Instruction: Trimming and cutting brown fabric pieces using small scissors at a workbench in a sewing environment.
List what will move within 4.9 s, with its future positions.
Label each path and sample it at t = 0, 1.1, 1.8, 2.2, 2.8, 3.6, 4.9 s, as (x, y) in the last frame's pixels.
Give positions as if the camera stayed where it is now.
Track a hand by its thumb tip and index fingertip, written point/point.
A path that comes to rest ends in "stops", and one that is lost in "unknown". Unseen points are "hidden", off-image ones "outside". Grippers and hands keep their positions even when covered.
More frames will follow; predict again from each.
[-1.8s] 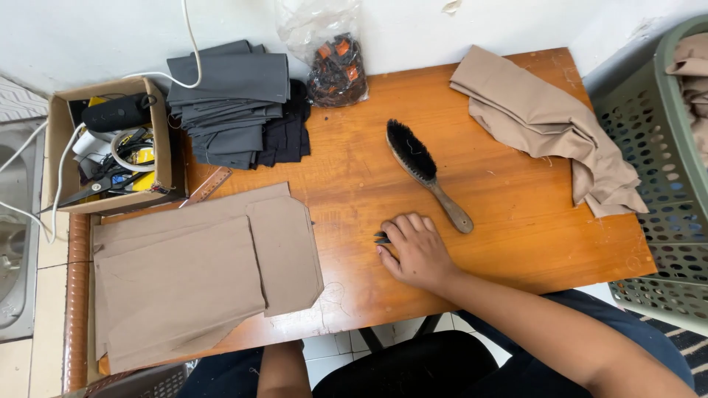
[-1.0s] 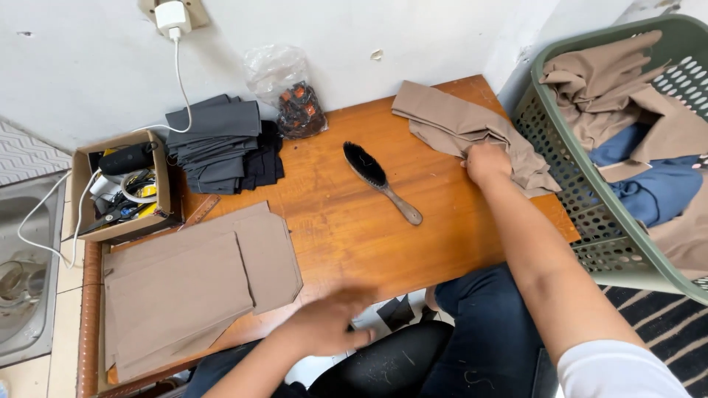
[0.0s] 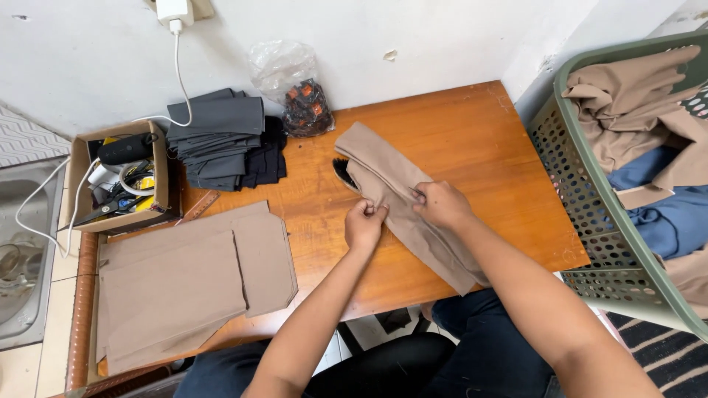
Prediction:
large brown fabric piece: (409, 212) (303, 207) (311, 238) (280, 213) (250, 236) (258, 265) (282, 275)
small black thread snips: (419, 196) (492, 159) (366, 197) (510, 153) (491, 168) (412, 229) (409, 212)
left hand: (386, 208)/(379, 211) (159, 203)/(173, 186) (249, 211)/(257, 191) (66, 221)/(75, 219) outside/(7, 263) (251, 231)/(247, 210) (265, 235)/(249, 220)
right hand: (415, 208)/(419, 198) (479, 139)/(475, 142) (340, 214)/(346, 198) (500, 143)/(501, 139) (480, 156)/(466, 153) (389, 232)/(395, 240) (400, 231)/(409, 212)

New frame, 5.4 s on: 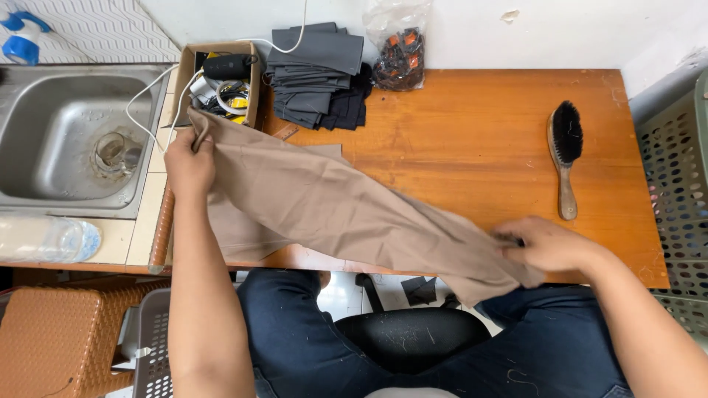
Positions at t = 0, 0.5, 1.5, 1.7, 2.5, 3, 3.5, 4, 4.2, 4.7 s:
large brown fabric piece: (348, 210) (424, 165) (447, 176) (440, 175) (441, 199) (441, 189) (432, 150) (431, 146) (428, 148) (418, 152)
small black thread snips: (509, 239) (508, 264) (506, 309) (509, 307) (508, 340) (529, 311) (508, 223) (508, 216) (495, 234) (490, 239)
left hand: (207, 142)/(205, 151) outside (450, 127)/(436, 89) (439, 126)/(435, 86) (464, 348)/(470, 345) (477, 310)/(465, 321) (436, 213)/(434, 184) (432, 219)/(433, 193) (430, 235)/(432, 208) (418, 234)/(418, 205)
right hand: (496, 254)/(509, 260) (470, 340)/(453, 324) (482, 296)/(489, 305) (484, 296)/(494, 305) (481, 324)/(480, 320) (497, 304)/(506, 292) (470, 227)/(475, 208) (482, 208)/(477, 188) (478, 214)/(462, 219) (467, 217)/(454, 223)

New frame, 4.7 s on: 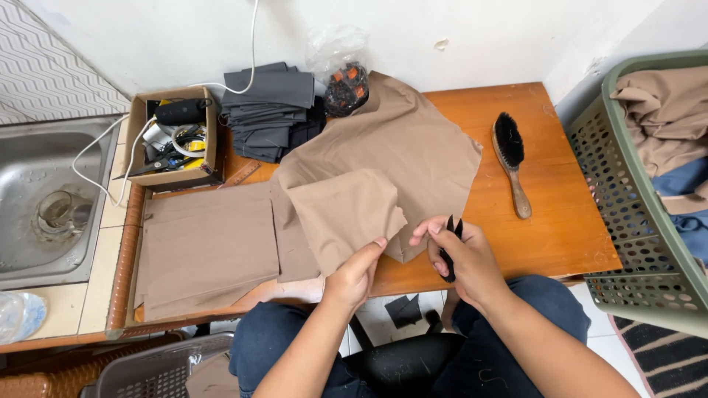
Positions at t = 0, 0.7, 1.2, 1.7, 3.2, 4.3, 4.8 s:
small black thread snips: (451, 243) (436, 238) (452, 235) (473, 230) (435, 232) (444, 227) (452, 213)
left hand: (388, 250)/(384, 222) (383, 229)/(382, 206) (377, 225)/(387, 207) (380, 276)/(397, 208) (357, 216)/(369, 195) (401, 239)/(392, 223) (412, 229)/(417, 219)
right hand: (427, 225)/(417, 233) (408, 236)/(413, 241) (441, 221)/(448, 229) (474, 218)/(470, 220) (422, 231)/(422, 239) (425, 215)/(421, 217) (424, 206)/(428, 206)

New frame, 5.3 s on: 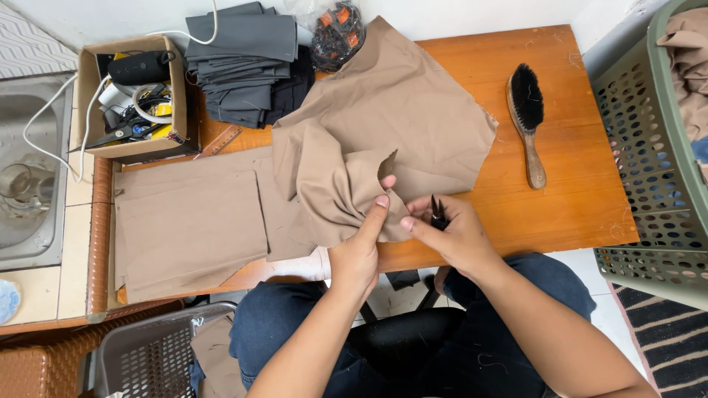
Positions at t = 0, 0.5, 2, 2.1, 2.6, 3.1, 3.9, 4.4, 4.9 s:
large brown fabric piece: (378, 135) (373, 134) (368, 137) stops
small black thread snips: (438, 216) (447, 215) (424, 243) stops
left hand: (387, 197)/(374, 178) (407, 216)/(388, 194) (413, 214)/(402, 205) (413, 213)/(400, 204) (412, 211)/(402, 204) (411, 213)/(402, 206) (412, 219)/(403, 210) stops
right hand: (406, 220)/(408, 211) (410, 217)/(412, 211) (428, 214)/(413, 247) (426, 214)/(412, 247) (422, 212)/(414, 248) (421, 213)/(417, 251) stops

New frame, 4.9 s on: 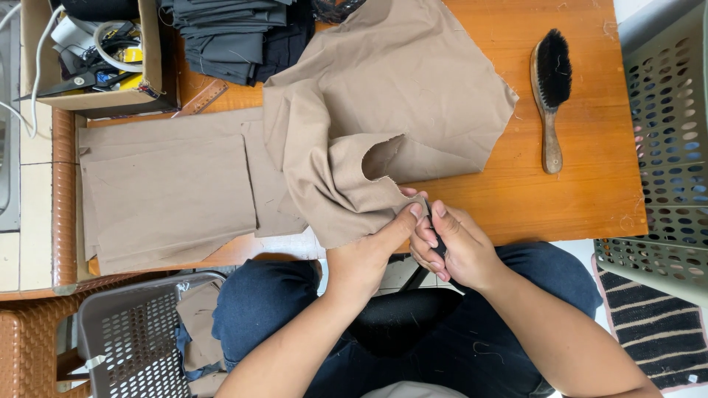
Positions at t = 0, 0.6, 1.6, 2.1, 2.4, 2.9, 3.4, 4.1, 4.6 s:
small black thread snips: (437, 237) (444, 224) (437, 224) (451, 219) (439, 242) (436, 245) (434, 242) stops
left hand: (427, 211)/(420, 198) (424, 207)/(416, 190) (359, 179)/(364, 163) (416, 201)/(395, 174) (409, 201)/(389, 179) (410, 198)/(395, 179) (411, 203)/(382, 177) (409, 200)/(364, 171) (402, 200)/(353, 170)
right hand: (437, 203)/(432, 246) (459, 196)/(430, 229) (409, 224)/(407, 227) (424, 218)/(422, 220) (451, 214)/(420, 243) (436, 212)/(424, 248) (433, 208)/(426, 247) stops

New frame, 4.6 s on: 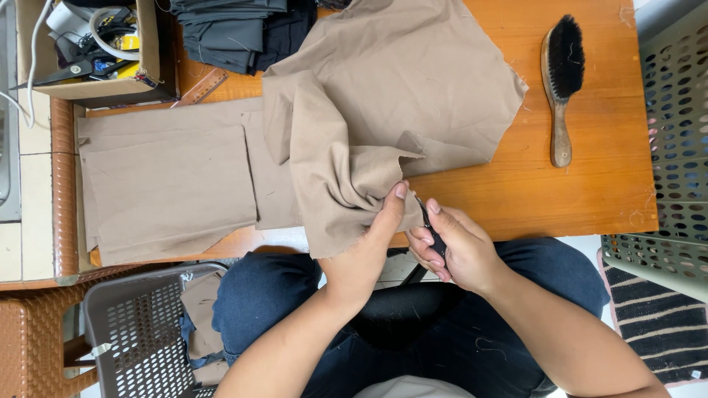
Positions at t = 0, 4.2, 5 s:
left hand: (404, 196)/(354, 164) (415, 208)/(367, 173) (417, 208)/(370, 172)

